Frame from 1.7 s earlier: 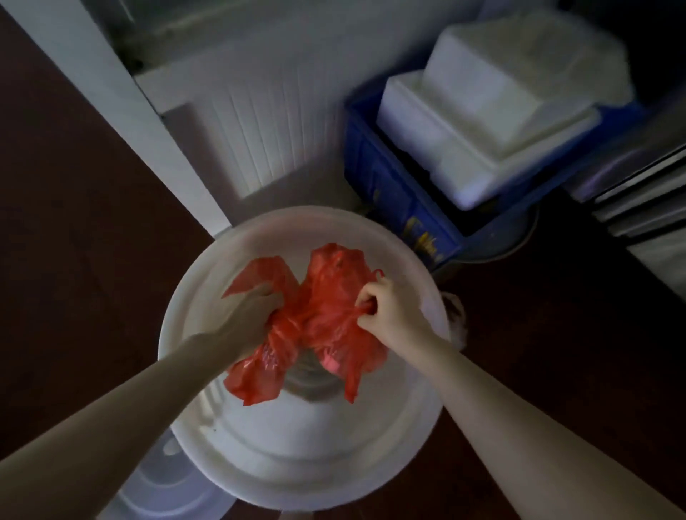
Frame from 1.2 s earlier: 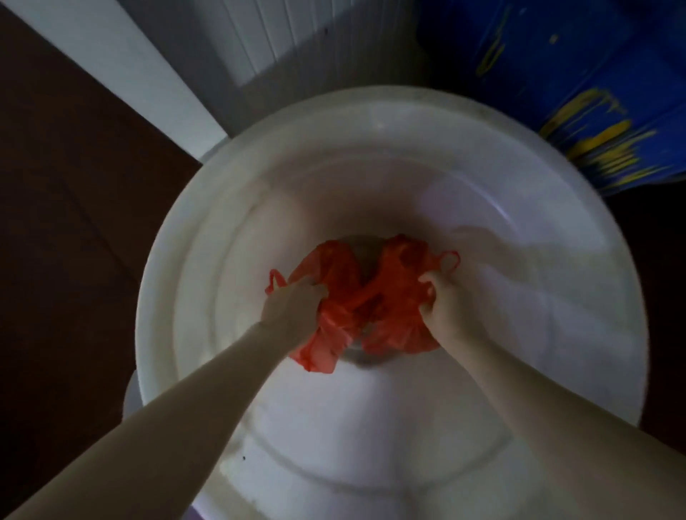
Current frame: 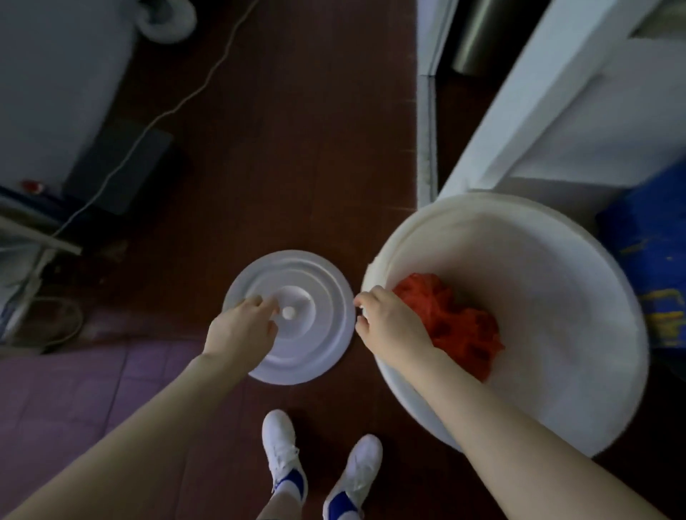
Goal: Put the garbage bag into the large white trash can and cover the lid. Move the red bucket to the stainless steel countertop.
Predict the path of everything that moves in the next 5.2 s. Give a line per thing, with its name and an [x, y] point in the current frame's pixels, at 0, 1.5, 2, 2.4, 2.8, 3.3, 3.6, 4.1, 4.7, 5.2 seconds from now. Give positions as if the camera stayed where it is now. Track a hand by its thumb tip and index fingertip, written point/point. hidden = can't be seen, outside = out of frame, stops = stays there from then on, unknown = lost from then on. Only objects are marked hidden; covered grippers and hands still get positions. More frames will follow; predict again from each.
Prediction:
round white trash can lid: [288, 315] [281, 313] [225, 302] [226, 270] [436, 304] [542, 329] [525, 316] [513, 318] hidden hidden
left hand: [270, 316]/[277, 305] [265, 346]/[260, 331] [205, 350]/[196, 328] [173, 333]/[167, 304] [342, 353]/[348, 316] [446, 349]/[453, 315] [428, 344]/[433, 306] [392, 335]/[392, 302] outside unknown
right hand: [361, 312]/[356, 298] [286, 311]/[282, 308] [243, 297]/[233, 289] [255, 268]/[240, 248] [437, 318]/[431, 297] [531, 331]/[521, 314] [517, 316]/[509, 302] [491, 309]/[490, 286] outside unknown

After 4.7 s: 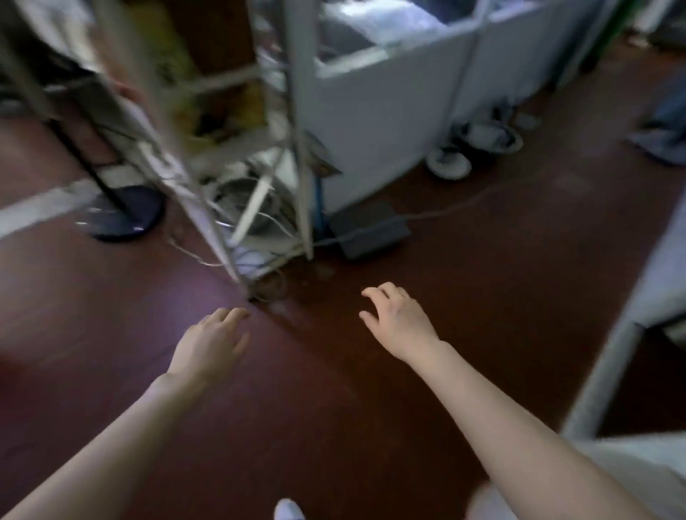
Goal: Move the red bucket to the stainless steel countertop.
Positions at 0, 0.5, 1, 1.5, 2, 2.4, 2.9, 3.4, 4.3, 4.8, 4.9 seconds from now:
left hand: [247, 334]/[248, 313] outside outside outside outside outside outside outside outside outside unknown
right hand: [362, 311]/[364, 290] outside outside outside outside outside outside outside outside unknown

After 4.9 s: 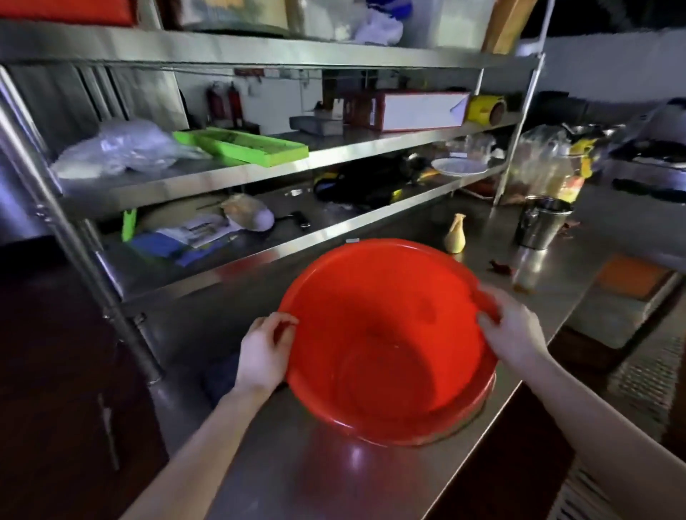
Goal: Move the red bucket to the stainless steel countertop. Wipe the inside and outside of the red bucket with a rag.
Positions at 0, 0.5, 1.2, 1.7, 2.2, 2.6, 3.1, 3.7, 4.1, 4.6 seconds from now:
red bucket with green-grip wire handle: [388, 343] [371, 310] [368, 280] [368, 280] [368, 280] [368, 280] [368, 280] [368, 280] [361, 281] [361, 280]
dark gray rag: [222, 378] [222, 378] [222, 378] [222, 378] [249, 373] [258, 377] [402, 304] [508, 211] [443, 276] [440, 268]
left hand: [290, 329]/[299, 323] [299, 282]/[306, 279] [313, 301]/[294, 291] [232, 408]/[219, 404] [234, 391]/[221, 396] [255, 388]/[251, 369] [409, 307]/[412, 288] [394, 278]/[381, 263] [385, 286]/[369, 273] [405, 289]/[386, 282]
right hand: [481, 319]/[476, 287] [436, 253]/[430, 239] [355, 235]/[343, 226] [264, 350]/[251, 336] [262, 393]/[251, 370] [265, 369]/[255, 353] [390, 269]/[376, 294] [505, 193]/[487, 188] [425, 258]/[420, 268] [430, 256]/[439, 271]

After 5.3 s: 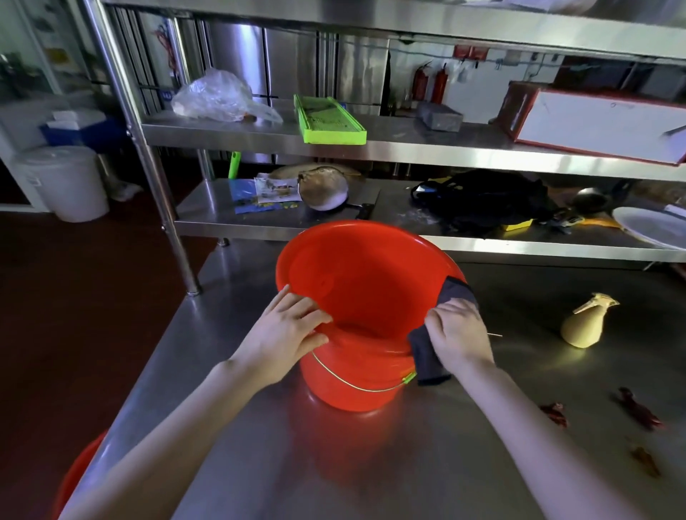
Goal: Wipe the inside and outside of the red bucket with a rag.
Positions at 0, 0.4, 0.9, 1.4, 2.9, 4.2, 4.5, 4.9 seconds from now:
red bucket with green-grip wire handle: [367, 311] [356, 315] [352, 313] [355, 313] [342, 314] [320, 313] [315, 315] [306, 317]
dark gray rag: [439, 332] [422, 351] [389, 363] [422, 341] [387, 359] [389, 330] [352, 360] [378, 321]
left hand: [326, 337]/[330, 319] [299, 339]/[301, 318] [350, 364]/[335, 342] [324, 350]/[324, 336] [322, 365]/[319, 348] [284, 357]/[289, 339] [277, 365]/[273, 332] [287, 373]/[285, 353]
right hand: [439, 312]/[441, 337] [416, 320]/[422, 342] [369, 332]/[378, 363] [416, 312]/[422, 341] [367, 333]/[371, 361] [377, 300]/[382, 326] [336, 328]/[344, 357] [366, 297]/[370, 322]

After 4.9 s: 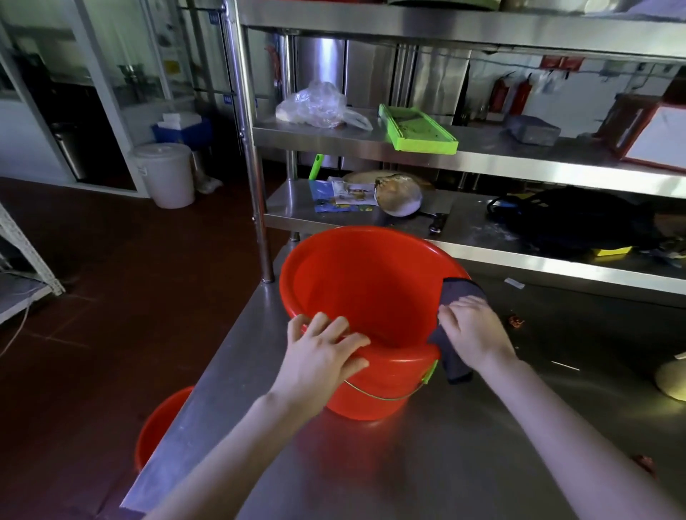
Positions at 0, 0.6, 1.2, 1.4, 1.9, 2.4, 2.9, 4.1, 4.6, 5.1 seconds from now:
red bucket with green-grip wire handle: [373, 316] [370, 319] [360, 332] [352, 332] [345, 341] [340, 339] [337, 344] [343, 308] [338, 301] [338, 300]
dark gray rag: [457, 328] [452, 338] [422, 377] [427, 357] [388, 421] [375, 441] [359, 413] [319, 378] [357, 326] [321, 354]
left hand: [366, 362]/[365, 344] [331, 351]/[340, 334] [308, 360]/[306, 341] [316, 375]/[312, 358] [282, 366]/[252, 324] [250, 409]/[233, 359] [265, 383]/[245, 346] [281, 368]/[260, 338] [280, 363]/[262, 337] [270, 361]/[266, 341]
right hand: [446, 303]/[446, 328] [440, 311]/[443, 331] [403, 339]/[416, 368] [409, 324]/[420, 352] [310, 450]/[349, 431] [359, 494]/[345, 456] [327, 442]/[325, 400] [291, 384]/[303, 356] [333, 325]/[346, 312] [299, 354]/[308, 332]

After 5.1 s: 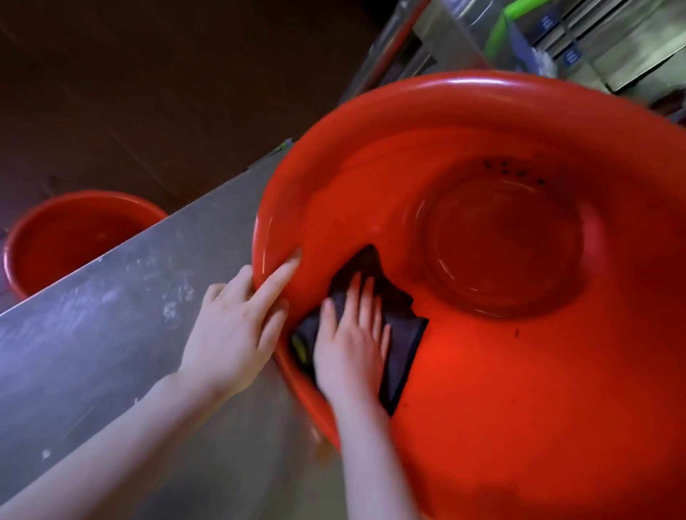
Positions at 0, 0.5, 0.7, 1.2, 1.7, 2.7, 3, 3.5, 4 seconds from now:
red bucket with green-grip wire handle: [480, 289] [487, 284] [493, 286] [527, 327] [496, 306] [500, 316] [533, 347] [519, 344] [538, 347]
dark gray rag: [361, 327] [345, 319] [339, 349] [382, 390] [420, 319] [425, 303] [414, 372] [446, 334] [378, 370]
left hand: [282, 301]/[292, 256] [283, 304]/[300, 258] [273, 295]/[278, 225] [313, 306]/[329, 263] [310, 316]/[317, 266] [315, 235]/[344, 200] [326, 319]/[342, 286] [341, 371]/[352, 330] [330, 347]/[343, 306]
right hand: [327, 304]/[359, 275] [305, 305]/[335, 267] [298, 350]/[318, 294] [332, 380]/[348, 333] [392, 289]/[418, 277] [397, 279]/[416, 267] [381, 337]/[407, 313] [418, 302]/[437, 295] [344, 349]/[368, 308]

